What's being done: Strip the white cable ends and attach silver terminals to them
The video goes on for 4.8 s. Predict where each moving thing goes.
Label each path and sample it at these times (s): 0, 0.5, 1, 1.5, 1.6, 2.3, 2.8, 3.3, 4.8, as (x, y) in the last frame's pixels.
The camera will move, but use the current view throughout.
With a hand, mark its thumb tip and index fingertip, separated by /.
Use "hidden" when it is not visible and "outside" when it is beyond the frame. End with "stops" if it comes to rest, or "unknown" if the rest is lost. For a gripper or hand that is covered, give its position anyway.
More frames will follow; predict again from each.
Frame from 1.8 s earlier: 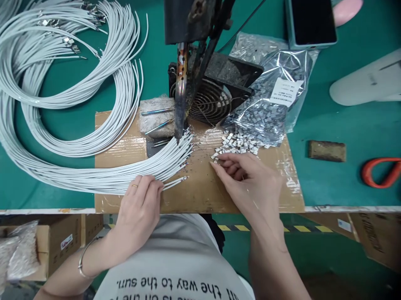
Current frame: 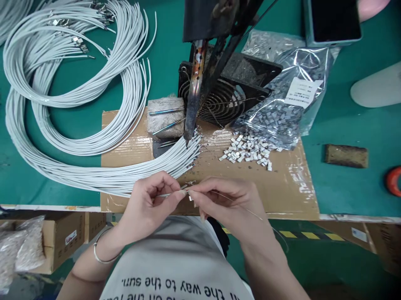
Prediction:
thin solder wire: (247, 210) (225, 217) (244, 208) (252, 211) (253, 211) (243, 223) (262, 203) (253, 204) (236, 204)
small silver terminal: (190, 196) (184, 190) (189, 195) (193, 186) (195, 182) (186, 195) (208, 178) (199, 184) (188, 189)
left hand: (185, 190)/(177, 198) (179, 183)/(176, 194) (182, 183)/(180, 186) (182, 185)/(181, 191) (183, 184)/(180, 190) (185, 190)/(176, 199) (187, 188)/(183, 196) (185, 183)/(182, 189) (179, 180)/(173, 190)
right hand: (186, 193)/(188, 197) (185, 188)/(183, 195) (190, 188)/(181, 182) (194, 183)/(188, 186) (196, 180)/(190, 181) (192, 194)/(179, 191) (211, 175)/(205, 176) (198, 181)/(200, 183) (189, 182)/(185, 188)

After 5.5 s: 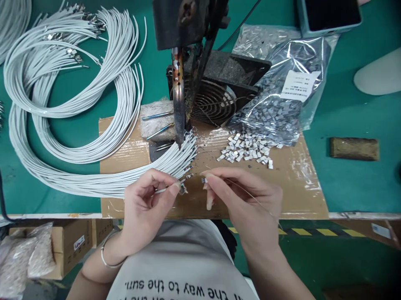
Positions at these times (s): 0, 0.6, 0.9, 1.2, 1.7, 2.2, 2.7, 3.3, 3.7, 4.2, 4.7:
single white cable: (160, 191) (164, 191) (164, 191) (164, 187) (161, 174) (161, 163) (160, 159) stops
thin solder wire: (257, 201) (250, 211) (250, 211) (240, 213) (239, 199) (238, 191) (236, 183) stops
small silver terminal: (204, 180) (187, 187) (187, 187) (188, 183) (183, 165) (183, 153) (183, 149) stops
left hand: (177, 182)/(175, 189) (178, 185)/(178, 192) (179, 185)/(179, 193) (179, 181)/(179, 188) (176, 168)/(174, 172) (176, 156)/(175, 162) (177, 150)/(175, 156) stops
right hand: (204, 175)/(203, 177) (188, 182)/(186, 184) (189, 182)/(185, 185) (197, 177)/(185, 178) (206, 171)/(212, 185) (198, 167)/(208, 172) (200, 160)/(209, 168) stops

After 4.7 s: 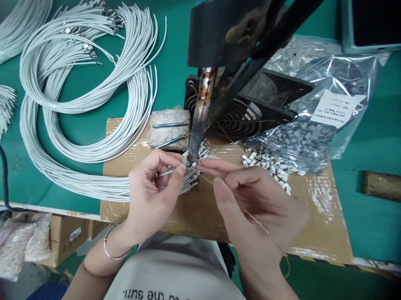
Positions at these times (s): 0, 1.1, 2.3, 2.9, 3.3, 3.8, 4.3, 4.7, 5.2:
right hand: (211, 178)/(220, 193) (206, 180)/(216, 192) (207, 180)/(217, 192) (207, 179)/(216, 193) (208, 178)/(217, 192) (206, 179)/(216, 192) (205, 179)/(215, 192) (205, 180)/(215, 192) (205, 179)/(212, 190)

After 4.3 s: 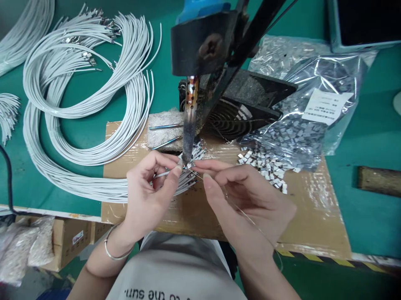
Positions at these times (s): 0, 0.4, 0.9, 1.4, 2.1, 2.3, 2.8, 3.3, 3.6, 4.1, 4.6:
brown rectangular block: (381, 180) (381, 180) (381, 180) (381, 180) (381, 180) (381, 180) (381, 180) (381, 180) (389, 183) (268, 195) (185, 175)
single white cable: (162, 174) (162, 174) (163, 174) (163, 174) (162, 175) (162, 175) (167, 188) (168, 241) (157, 242) (168, 233) (168, 233)
thin solder wire: (247, 217) (246, 217) (244, 216) (243, 214) (242, 215) (242, 215) outside hidden hidden hidden (245, 195)
small silver terminal: (189, 166) (189, 166) (189, 166) (190, 167) (190, 167) (189, 167) (193, 179) (198, 253) (191, 247) (192, 230) (192, 230)
left hand: (181, 165)/(179, 174) (181, 166)/(180, 175) (182, 167)/(180, 175) (182, 168)/(180, 175) (181, 167)/(180, 175) (181, 168)/(179, 175) (181, 185)/(183, 192) (184, 248)/(187, 261) (172, 267)/(184, 275) (160, 213)/(164, 216) (173, 177)/(174, 160)
right hand: (201, 178)/(210, 190) (201, 180)/(210, 190) (201, 178)/(207, 188) (201, 179)/(207, 189) (199, 179)/(205, 188) (199, 179)/(205, 188) (323, 180)/(301, 195) outside (393, 179)/outside (267, 179)/(299, 174) (195, 169)/(202, 167)

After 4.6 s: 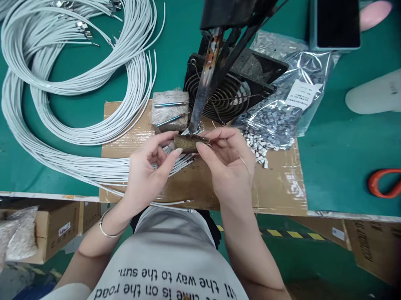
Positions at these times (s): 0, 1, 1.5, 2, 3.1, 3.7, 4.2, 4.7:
brown rectangular block: (191, 144) (187, 149) (256, 150) (347, 150) stops
single white cable: hidden hidden hidden (178, 193) (163, 186) (166, 187) stops
thin solder wire: (242, 160) (232, 174) (284, 210) (356, 260) (260, 193) (266, 198) (268, 206) (242, 203)
left hand: (177, 152)/(178, 136) (178, 151)/(186, 145) (157, 180)/(164, 181) (167, 194)/(179, 193) (179, 173)/(179, 178) (168, 162)/(173, 164) (187, 180)/(187, 185) (189, 176)/(182, 188)
right hand: (197, 143)/(205, 140) (195, 149)/(191, 144) unknown

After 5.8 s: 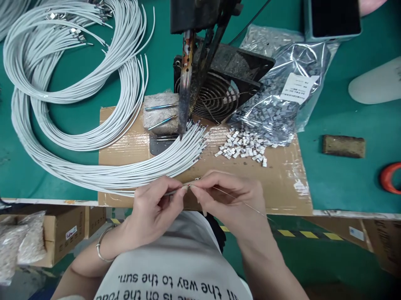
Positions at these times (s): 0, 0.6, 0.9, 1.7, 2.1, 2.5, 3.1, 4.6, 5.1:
single white cable: (168, 193) (162, 192) (163, 195) (160, 185) (160, 185) (161, 184) (163, 186) (165, 193) (166, 193)
thin solder wire: (246, 204) (224, 212) (227, 207) (257, 195) (257, 195) (245, 192) (239, 200) (229, 212) (220, 208)
small silver terminal: hidden hidden hidden (218, 153) (221, 157) (194, 173) (208, 163) stops
left hand: (182, 189)/(183, 197) (185, 183)/(179, 186) (185, 191)/(180, 193) (180, 178)/(178, 182) (181, 176)/(179, 180) (181, 174)/(178, 181) (185, 179)/(178, 185) (185, 188)/(179, 195) (186, 188)/(180, 195)
right hand: (189, 187)/(190, 195) (190, 187)/(181, 187) (188, 181)/(194, 200) (218, 153)/(219, 156) (222, 158)/(220, 168) (196, 168)/(197, 177) (199, 175)/(193, 173) (195, 181)/(199, 203) (191, 182)/(196, 198)

